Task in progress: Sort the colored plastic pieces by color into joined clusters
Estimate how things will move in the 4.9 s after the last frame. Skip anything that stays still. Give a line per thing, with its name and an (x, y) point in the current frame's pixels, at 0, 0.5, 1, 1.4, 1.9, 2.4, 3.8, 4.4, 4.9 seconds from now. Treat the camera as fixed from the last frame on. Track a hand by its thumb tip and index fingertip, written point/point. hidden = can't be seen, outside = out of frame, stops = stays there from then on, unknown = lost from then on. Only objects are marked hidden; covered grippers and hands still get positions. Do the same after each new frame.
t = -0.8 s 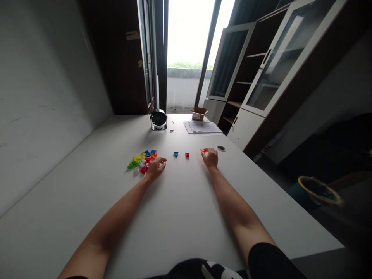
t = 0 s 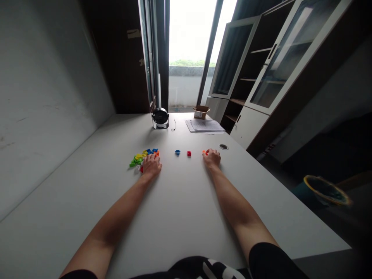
left hand: (161, 163)/(162, 160) (162, 163)/(164, 158) (163, 163)/(166, 159) (163, 164)/(166, 159) (165, 163)/(167, 161) (163, 165)/(167, 161) (168, 162)/(171, 158) stops
right hand: (205, 153)/(207, 153) (197, 150)/(196, 150) (191, 154)/(190, 153) (192, 154)/(191, 152) (206, 153)/(204, 153) (205, 153)/(204, 151) (173, 160)/(173, 162) stops

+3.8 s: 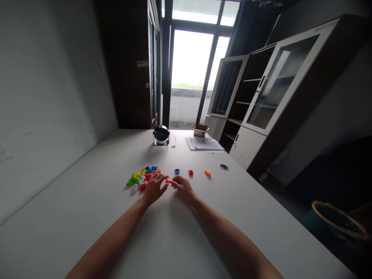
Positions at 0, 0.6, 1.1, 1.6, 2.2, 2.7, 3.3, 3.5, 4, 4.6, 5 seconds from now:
orange plastic bolt piece: (169, 181) (170, 181) (170, 179) (170, 180) (170, 181) (204, 170) (206, 173) stops
orange plastic bolt piece: (158, 171) (158, 171) (158, 171) (158, 171) (158, 171) (158, 171) (158, 171) (158, 171) (158, 171) (159, 172) (162, 179)
left hand: (167, 183)/(170, 179) (169, 183)/(170, 180) (168, 181)/(168, 177) (169, 181)/(169, 178) (169, 181)/(168, 178) (168, 183)/(169, 180) (169, 184)/(170, 183) (169, 184)/(171, 183) (168, 184)/(170, 183) (161, 183)/(163, 176) (162, 183)/(163, 179)
right hand: (172, 181)/(173, 182) (172, 183)/(172, 182) (173, 182)/(173, 182) (173, 181)/(173, 182) (172, 183)/(171, 183) (206, 172)/(205, 171) (206, 173)/(208, 171) (205, 173)/(208, 170) (207, 174)/(209, 171) (200, 171)/(199, 170) (177, 182)/(176, 183)

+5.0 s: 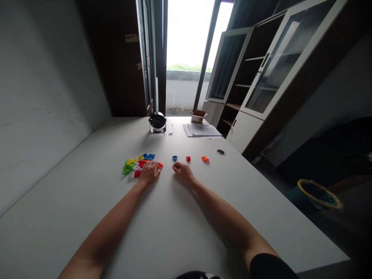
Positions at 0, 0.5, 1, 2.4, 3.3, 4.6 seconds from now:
orange plastic bolt piece: (160, 166) (162, 170) (166, 169) (167, 170) (167, 171) (170, 169)
left hand: (159, 170)/(161, 165) (161, 171)/(161, 170) (163, 170)/(165, 169) (164, 172)/(164, 170) (164, 171)/(165, 170) (165, 173)/(167, 172)
right hand: (175, 168)/(173, 169) (173, 171)/(171, 172) (169, 171)/(169, 169) (169, 171)/(167, 167) (169, 174)/(167, 171) (173, 170)/(171, 166)

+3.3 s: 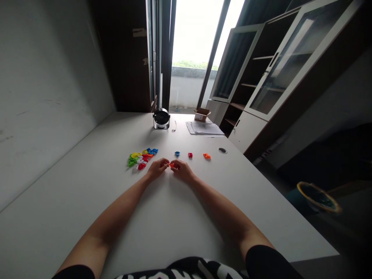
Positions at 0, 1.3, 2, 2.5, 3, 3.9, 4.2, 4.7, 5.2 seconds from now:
orange plastic bolt piece: (171, 165) (174, 163) (203, 143) (208, 151) stops
small orange plastic piece: (149, 157) (149, 157) (149, 157) (149, 157) (149, 157) (149, 157) (153, 158) (162, 161) (163, 161)
left hand: (168, 165)/(169, 164) (169, 167)/(170, 166) (169, 167)/(169, 167) (169, 167)/(170, 168) (169, 168)/(170, 168) (164, 164)/(165, 164) (156, 161)/(157, 156) (158, 162)/(163, 158) (158, 161)/(157, 158)
right hand: (172, 168)/(171, 165) (176, 165)/(174, 161) (204, 145)/(203, 142) (211, 151)/(208, 151) (207, 152)/(207, 150) (202, 153)/(204, 150) (179, 164)/(178, 163) (176, 170)/(173, 170) (175, 170)/(173, 170)

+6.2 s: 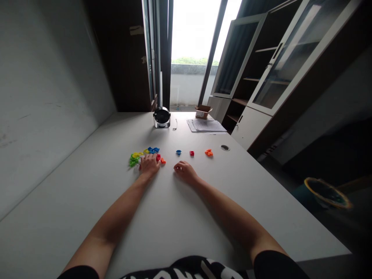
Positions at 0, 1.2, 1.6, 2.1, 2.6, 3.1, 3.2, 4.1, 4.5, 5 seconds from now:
red plastic bolt piece: (158, 157) (156, 157) (161, 159) (174, 164) stops
left hand: (159, 160)/(157, 159) (157, 161)/(157, 160) (160, 160)/(161, 158) (172, 165)/(173, 165) (173, 167)/(174, 166) (170, 166)/(171, 160) (169, 166)/(170, 161) (171, 164)/(172, 163) (172, 166)/(172, 163) (171, 167)/(172, 164)
right hand: (177, 169)/(174, 170) (177, 169)/(174, 170) (177, 169)/(174, 170) (177, 165)/(177, 165) (177, 166)/(176, 160) (178, 166)/(178, 161) (178, 166)/(179, 162) (178, 165)/(177, 162) stops

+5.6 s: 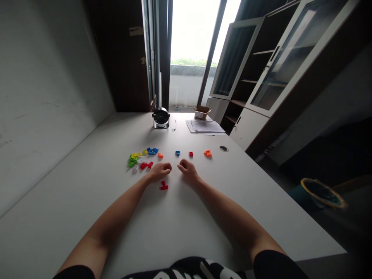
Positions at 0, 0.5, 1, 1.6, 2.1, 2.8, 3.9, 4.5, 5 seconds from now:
red plastic bolt piece: (164, 186) (164, 186) (163, 187) (169, 171) (172, 168) (173, 170) (174, 168) stops
left hand: (169, 171)/(171, 172) (160, 184)/(166, 181) (159, 186)/(163, 185) (168, 171)/(168, 171) (170, 169)/(171, 168) stops
right hand: (179, 166)/(181, 168) (180, 163)/(185, 167) (178, 164)/(183, 168) (179, 164)/(183, 168) (174, 169)/(176, 170) (173, 171)/(176, 170) (174, 171)/(174, 168) (174, 170)/(176, 168) (176, 168)/(175, 164)

